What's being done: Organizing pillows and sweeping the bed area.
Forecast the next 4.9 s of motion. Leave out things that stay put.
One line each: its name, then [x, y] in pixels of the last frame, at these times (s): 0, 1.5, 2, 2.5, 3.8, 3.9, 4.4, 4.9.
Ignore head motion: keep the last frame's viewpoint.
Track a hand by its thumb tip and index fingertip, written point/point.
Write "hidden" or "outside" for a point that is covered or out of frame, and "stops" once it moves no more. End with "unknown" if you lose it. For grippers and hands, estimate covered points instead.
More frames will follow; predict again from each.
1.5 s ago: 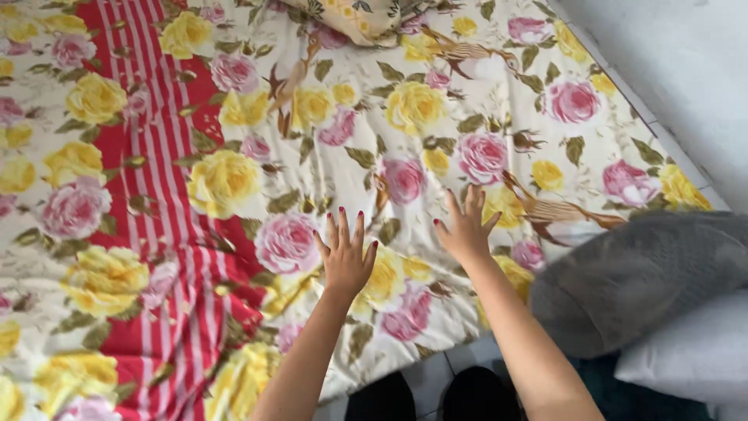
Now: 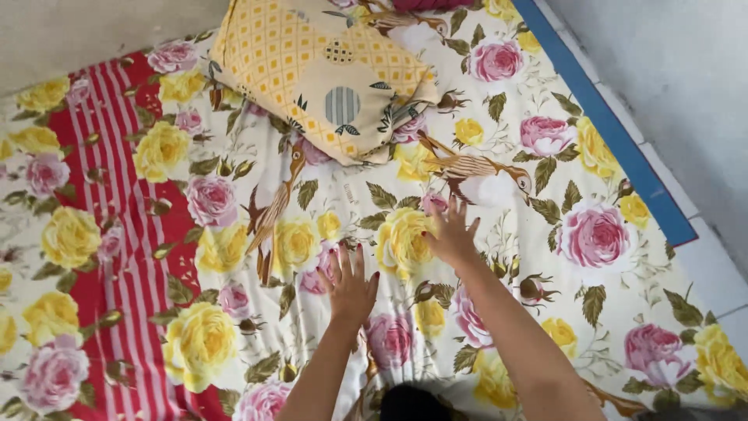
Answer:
yellow pineapple-print pillow: [321, 68] [321, 68] [321, 68] [321, 68] [309, 71] [305, 83] [288, 205] [244, 268]
pink Hello Kitty pillow: [427, 3] [427, 3] [427, 3] [427, 3] [445, 26] [445, 46] [434, 199] [410, 219]
left hand: [377, 276]/[358, 246] [248, 119]/[223, 76] [279, 95]/[266, 61] [349, 57]/[326, 9] [356, 58]/[335, 59] [349, 74]/[330, 79] [275, 227]/[250, 221] [225, 295]/[209, 285]
right hand: [422, 234]/[431, 197] [317, 108]/[333, 61] [361, 90]/[380, 52] [405, 28]/outside [420, 28]/[431, 16] [418, 44]/[430, 40] [391, 181]/[403, 160] [346, 249]/[370, 226]

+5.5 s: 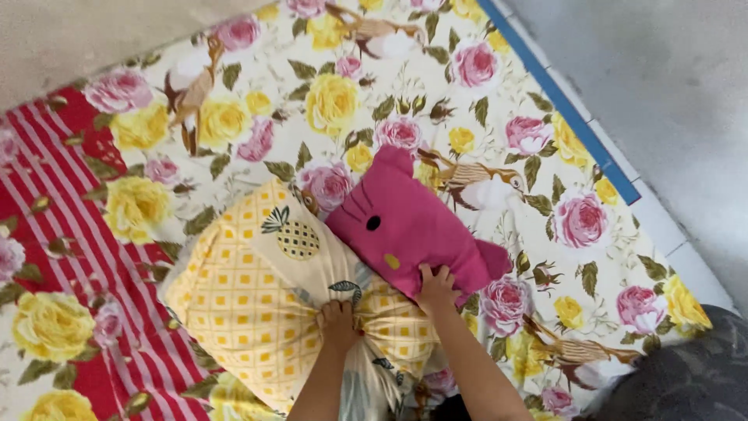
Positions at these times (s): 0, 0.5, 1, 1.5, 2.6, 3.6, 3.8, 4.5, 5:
yellow pineapple-print pillow: [292, 298] [297, 306] [303, 312] [307, 316] outside outside outside outside outside
pink Hello Kitty pillow: [415, 232] [424, 226] [430, 222] [448, 265] outside outside outside outside outside
left hand: [362, 329]/[348, 305] [359, 305]/[352, 294] [366, 309]/[357, 302] outside outside outside outside outside outside
right hand: [414, 292]/[420, 268] [447, 285]/[452, 242] [447, 282]/[454, 242] [473, 317]/[474, 299] outside outside outside outside outside

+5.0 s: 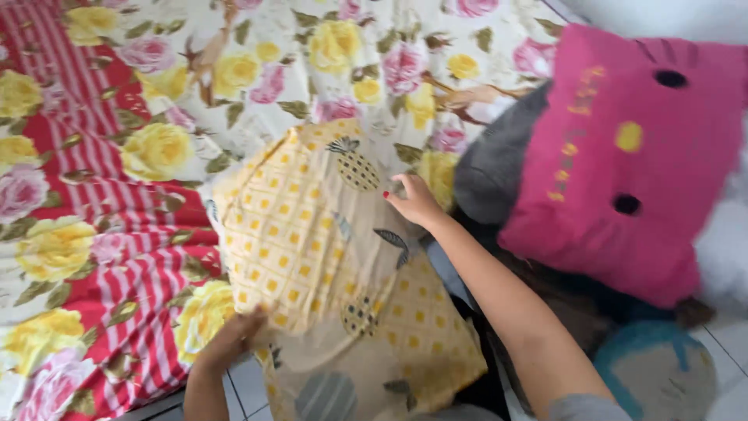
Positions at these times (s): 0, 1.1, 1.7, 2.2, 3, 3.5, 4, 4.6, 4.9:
yellow pineapple-print pillow: [333, 281] [300, 190] outside [241, 347] [342, 246] [435, 305] [502, 362] [500, 336] [490, 309]
left hand: [271, 321]/[275, 315] [112, 192]/[119, 191] outside outside [215, 231]/[223, 222] [408, 361]/[415, 362] outside [397, 344]/[348, 310] [380, 265]/[374, 260]
right hand: [386, 197]/[393, 179] [436, 44]/[408, 45] [553, 104]/[543, 106] outside [466, 136]/[455, 122] [614, 280]/[597, 257] [710, 392]/[734, 378] [623, 375]/[682, 351] [601, 310]/[632, 302]

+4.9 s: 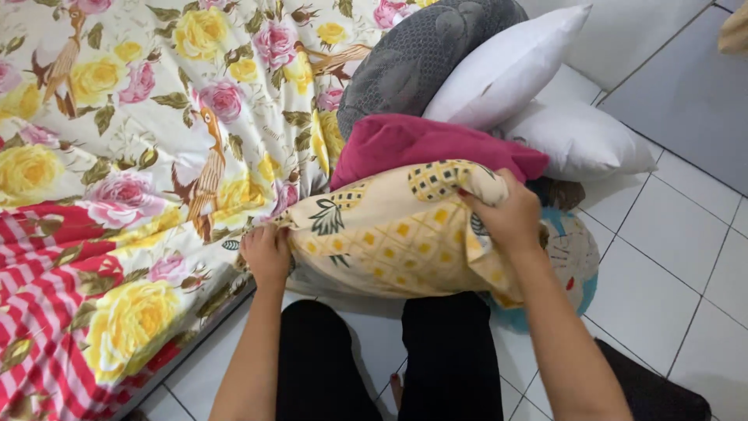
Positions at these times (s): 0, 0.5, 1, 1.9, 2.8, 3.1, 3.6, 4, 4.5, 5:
yellow pineapple-print pillow: [386, 234] [370, 239] [385, 218] [385, 218] hidden hidden hidden hidden hidden hidden
left hand: [283, 232]/[277, 228] [302, 210]/[301, 211] [386, 164]/[365, 120] outside unknown
right hand: [461, 195]/[483, 181] [435, 181]/[456, 179] [449, 168]/[475, 123] outside unknown

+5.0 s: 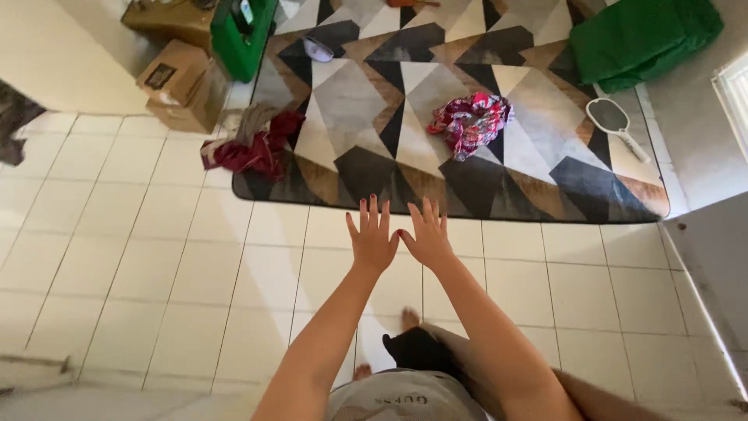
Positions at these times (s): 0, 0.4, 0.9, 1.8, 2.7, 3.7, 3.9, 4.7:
left hand: [397, 231]/[383, 200] [422, 115]/[410, 88] [419, 10]/outside outside outside outside outside outside
right hand: [398, 232]/[411, 203] [437, 120]/[446, 94] [428, 19]/outside outside outside outside outside outside

